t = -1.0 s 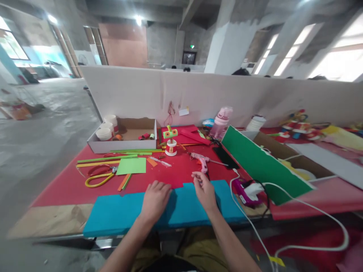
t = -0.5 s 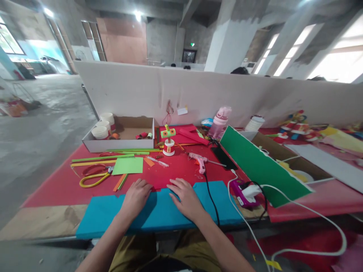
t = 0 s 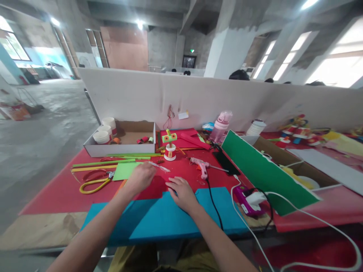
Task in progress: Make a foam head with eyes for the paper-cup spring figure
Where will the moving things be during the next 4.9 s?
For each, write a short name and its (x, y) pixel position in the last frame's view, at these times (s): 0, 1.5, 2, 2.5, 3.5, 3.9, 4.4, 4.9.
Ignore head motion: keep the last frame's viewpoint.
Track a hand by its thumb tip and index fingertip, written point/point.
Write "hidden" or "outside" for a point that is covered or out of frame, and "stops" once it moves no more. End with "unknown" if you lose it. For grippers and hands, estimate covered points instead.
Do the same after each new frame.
small red round cap: hidden hidden hidden hidden (173, 170) (179, 171) (165, 178) (167, 178)
left hand: (152, 170)/(153, 173) (127, 145)/(127, 146) (144, 147)/(147, 147) (148, 148)/(150, 147) (162, 173)/(163, 167) (163, 174)/(163, 168) (162, 180)/(166, 174) (149, 166)/(152, 162)
right hand: (169, 187)/(166, 183) (167, 175)/(166, 178) (167, 175)/(167, 178) (167, 175)/(166, 178) (174, 164)/(170, 165) (178, 165)/(175, 165) (165, 181)/(162, 170) (165, 183)/(163, 176)

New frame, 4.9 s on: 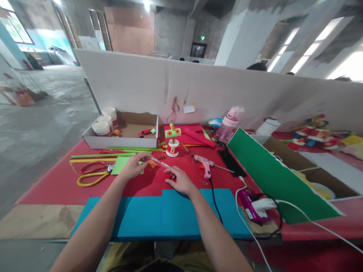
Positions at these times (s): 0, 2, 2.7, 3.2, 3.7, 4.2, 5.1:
white pen: (160, 162) (165, 164) (149, 163) (152, 164) (149, 164) (149, 166) (152, 168)
left hand: (150, 162)/(153, 158) (158, 160)/(159, 162) (153, 161)/(151, 164) (156, 163)/(154, 165) (155, 164)/(153, 164) (155, 163)/(154, 168) (158, 165)/(155, 171)

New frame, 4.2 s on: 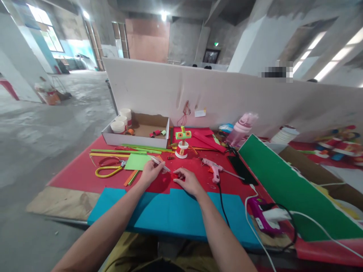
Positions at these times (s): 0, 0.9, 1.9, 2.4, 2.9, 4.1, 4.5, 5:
white pen: (160, 164) (162, 166) (160, 173) (160, 177) (157, 172) (172, 180) (179, 166) (182, 154)
left hand: (166, 161)/(164, 166) (168, 164)/(165, 170) (168, 171)/(164, 174) (168, 176)/(165, 178) (165, 170)/(163, 172) (170, 182)/(177, 179) (167, 182)/(181, 173) (171, 183)/(185, 177)
right hand: (174, 179)/(174, 174) (174, 180)/(173, 174) (174, 180)/(174, 174) (174, 179)/(174, 174) (174, 180)/(174, 174) (180, 175)/(173, 164) (186, 163)/(180, 157) (178, 156)/(176, 161)

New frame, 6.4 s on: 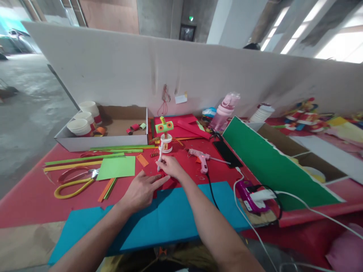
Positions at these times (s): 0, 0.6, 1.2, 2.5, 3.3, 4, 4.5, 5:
white pen: (161, 155) (165, 155) (173, 158) (176, 161) (185, 183) (170, 196) stops
right hand: (157, 163)/(158, 167) (161, 162)/(162, 165) (166, 163)/(166, 166) (167, 168)/(168, 171) (172, 181)/(173, 182) (163, 192)/(162, 191) (163, 191)/(163, 194) (165, 189)/(164, 192)

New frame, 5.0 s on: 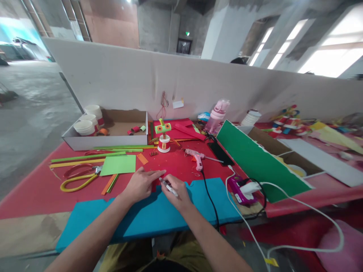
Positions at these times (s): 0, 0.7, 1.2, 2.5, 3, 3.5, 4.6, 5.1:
white pen: (170, 188) (173, 185) (178, 182) hidden hidden hidden hidden hidden
small red round cap: hidden hidden hidden (146, 164) (143, 155) (135, 152) stops
small red foam sheet: (157, 183) (157, 183) (157, 183) (157, 183) (157, 183) (160, 171) (159, 155) (167, 151)
left hand: (149, 184)/(165, 171) (150, 184)/(166, 171) (149, 183)/(165, 170) (154, 166)/(157, 162) (145, 158)/(146, 151) (157, 169)/(158, 170) unknown
right hand: (164, 183)/(163, 185) (166, 180)/(166, 183) (169, 177)/(170, 178) (173, 150)/(168, 146) (164, 174)/(165, 165) (164, 178)/(165, 167) (160, 156)/(160, 153) (164, 152)/(165, 152)

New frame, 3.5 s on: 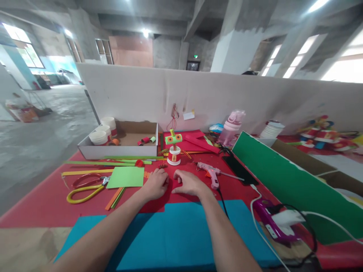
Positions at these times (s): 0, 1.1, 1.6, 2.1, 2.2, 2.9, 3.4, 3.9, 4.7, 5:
small red foam sheet: (170, 186) (170, 168) (179, 163) (196, 152) (195, 152) (192, 151) (197, 150) stops
scissors with yellow and red handles: (102, 182) hidden hidden hidden (162, 166) (157, 172) (159, 173) (156, 171) stops
right hand: (173, 195)/(175, 181) (170, 168)/(170, 165) (175, 165)/(176, 165) (189, 156)/(190, 156) (190, 156)/(192, 157) stops

